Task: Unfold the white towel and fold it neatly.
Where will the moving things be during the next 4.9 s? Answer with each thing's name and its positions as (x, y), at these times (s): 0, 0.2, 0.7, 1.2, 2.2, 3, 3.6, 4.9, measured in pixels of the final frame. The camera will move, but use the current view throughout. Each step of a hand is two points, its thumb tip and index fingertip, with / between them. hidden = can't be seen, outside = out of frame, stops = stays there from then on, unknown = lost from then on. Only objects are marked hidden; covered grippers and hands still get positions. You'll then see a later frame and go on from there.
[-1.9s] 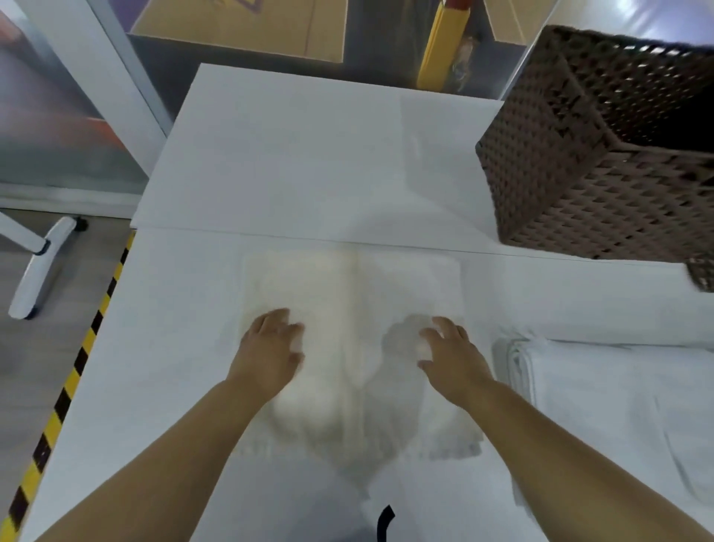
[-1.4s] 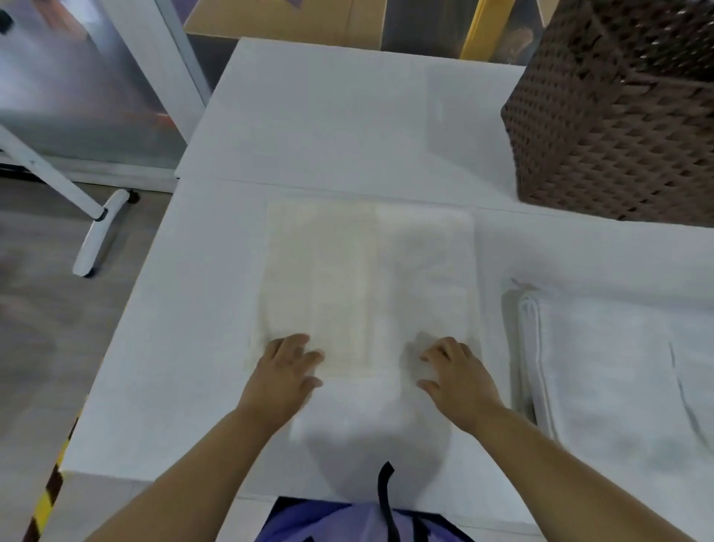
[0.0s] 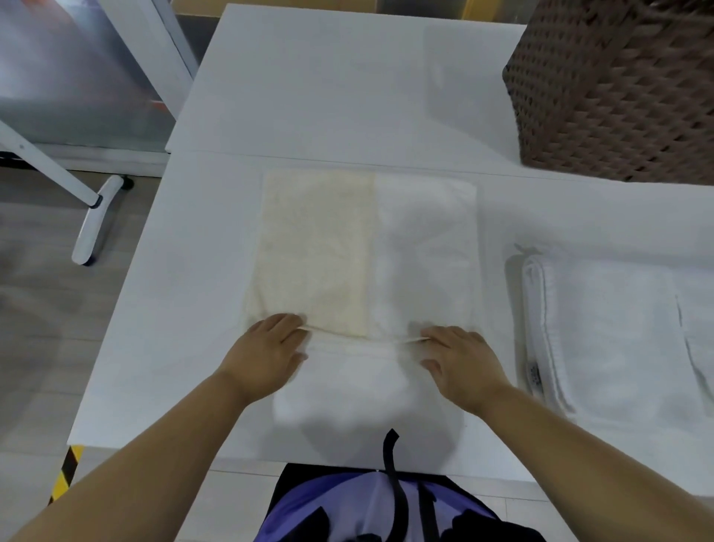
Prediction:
cream and white towel: (368, 259) (367, 259) (367, 258) (370, 243) (369, 173) (363, 329) (355, 317) (378, 303)
left hand: (300, 351)/(297, 338) (303, 339)/(299, 336) (312, 361)/(295, 344) (274, 278)/(278, 274) outside (258, 324)/(266, 327) (285, 269)/(283, 270) (343, 275)/(330, 280)
right hand: (432, 380)/(425, 357) (411, 389)/(426, 356) (430, 333)/(435, 332) (455, 278)/(467, 275) (596, 4)/(588, 27) (451, 328)/(459, 330) (426, 263)/(431, 267) (412, 255)/(409, 224)

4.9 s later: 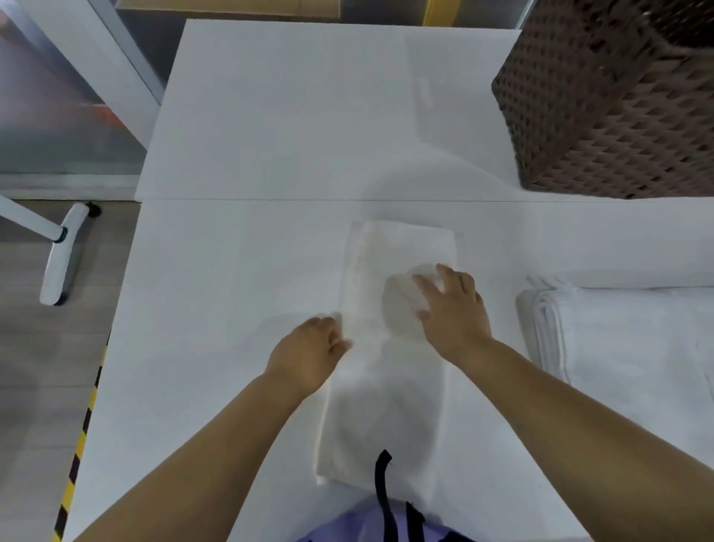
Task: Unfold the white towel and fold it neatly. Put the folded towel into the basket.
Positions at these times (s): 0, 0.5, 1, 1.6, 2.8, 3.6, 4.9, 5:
cream and white towel: (388, 355) (394, 364) (409, 385) (455, 462) (539, 395) outside outside outside
left hand: (350, 336)/(336, 339) (362, 333)/(346, 346) (377, 391)/(373, 336) (407, 385)/(391, 351) (508, 403)/(508, 349) outside outside outside
right hand: (421, 306)/(415, 271) (434, 361)/(451, 369) (452, 400)/(463, 349) (516, 385)/(519, 361) (602, 421)/(618, 377) outside outside outside

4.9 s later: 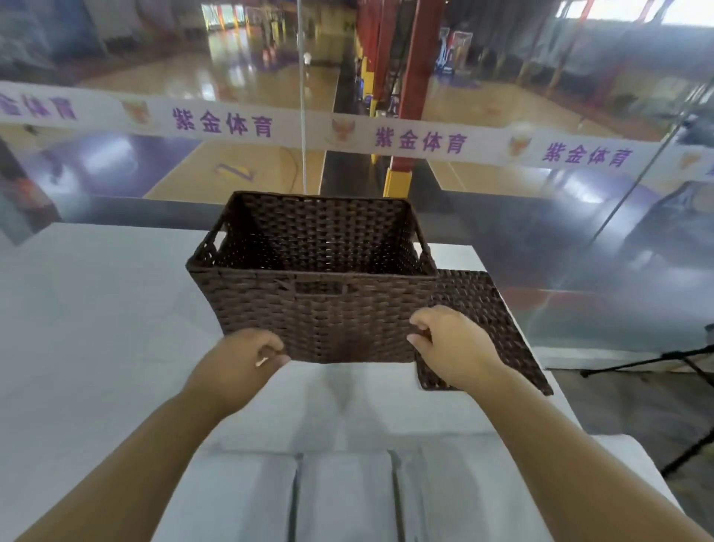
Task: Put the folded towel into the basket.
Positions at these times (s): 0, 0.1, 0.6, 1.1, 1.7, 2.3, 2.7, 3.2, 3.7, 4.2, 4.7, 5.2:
brown woven basket: (318, 277) (318, 277) (306, 274) (142, 315) outside outside stops
large folded white towel: (229, 497) (229, 497) (229, 497) (229, 497) (229, 497) (229, 497) (229, 497) outside (218, 535) (184, 352) outside outside
left hand: (290, 361)/(286, 357) (269, 318)/(269, 300) (252, 271)/(249, 274) (41, 342)/(35, 362) outside outside/(148, 502) outside outside outside outside outside outside
right hand: (411, 334)/(410, 321) (397, 296)/(400, 272) (389, 283)/(384, 269) (244, 303)/(243, 299) (65, 371)/(95, 366) (231, 524)/(249, 486) outside/(233, 506) outside (172, 514)/(197, 491) (12, 306)/(45, 281) outside outside

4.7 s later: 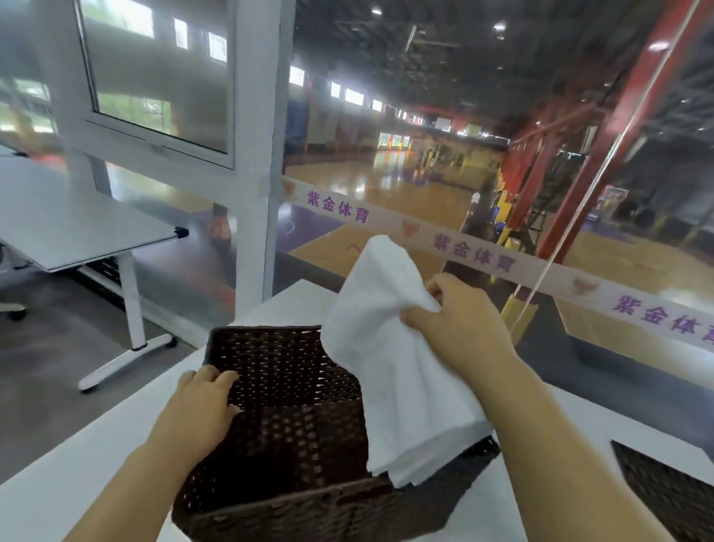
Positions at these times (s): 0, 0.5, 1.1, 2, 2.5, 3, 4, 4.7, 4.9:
large folded white towel: (402, 363) (294, 425) (288, 448) stops
left hand: (237, 404)/(233, 372) (198, 389)/(201, 376) (249, 391)/(234, 377) outside outside outside outside outside outside
right hand: (403, 307)/(420, 303) (297, 377)/(311, 380) (336, 409)/(339, 381) outside outside outside outside outside outside

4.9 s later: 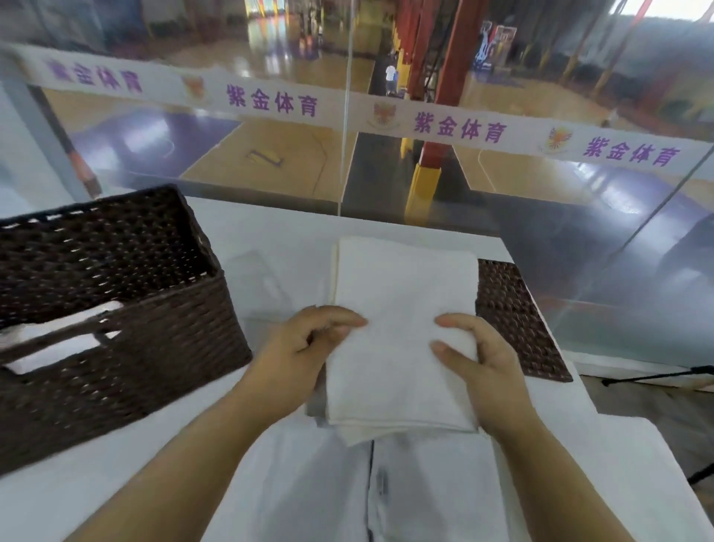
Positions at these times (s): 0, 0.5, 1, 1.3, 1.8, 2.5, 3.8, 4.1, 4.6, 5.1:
cream and white towel: (402, 335) (22, 156) (100, 267) (137, 303) (139, 319) (79, 290) stops
stack of small white towels: (437, 492) (437, 492) (437, 492) (437, 492) (437, 492) (437, 492) (437, 492) (435, 469) (451, 491) (441, 439)
left hand: (346, 323)/(372, 327) (21, 185)/(2, 146) (101, 279)/(101, 265) (132, 313)/(132, 302) (125, 322)/(122, 310) (54, 223)/(51, 223) (389, 467)/(361, 394) (397, 469)/(359, 419) (423, 498)/(402, 483) (401, 418)/(388, 402)
right hand: (430, 346)/(433, 328) (114, 187)/(108, 138) (133, 252)/(123, 230) (156, 281)/(148, 267) (165, 299)/(159, 294) (124, 209)/(133, 197) (431, 481)/(466, 443) (429, 495)/(472, 459) (445, 517)/(472, 522) (452, 461)/(487, 455)

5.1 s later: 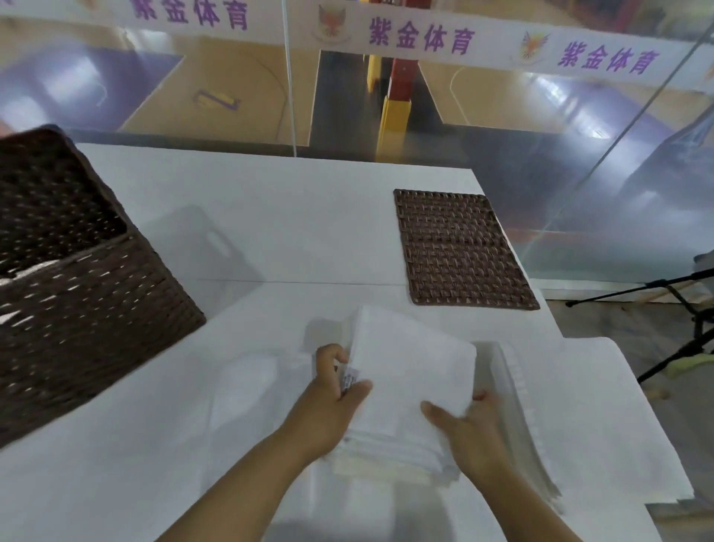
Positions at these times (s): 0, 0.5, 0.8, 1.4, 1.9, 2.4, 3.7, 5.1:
stack of small white towels: (404, 391) (97, 137) outside (43, 266) (9, 265) hidden hidden hidden
thick folded white towel: (589, 422) hidden hidden hidden hidden hidden (544, 419) (493, 421)
left hand: (366, 370)/(350, 356) (14, 135)/(15, 114) outside (19, 275)/(9, 263) outside outside (516, 405)/(499, 374) (462, 408)/(418, 376)
right hand: (422, 404)/(457, 394) (198, 178)/(237, 142) outside (80, 237)/(68, 215) (11, 221)/(26, 204) (101, 188)/(103, 143) (553, 421)/(572, 366) (516, 415)/(546, 391)

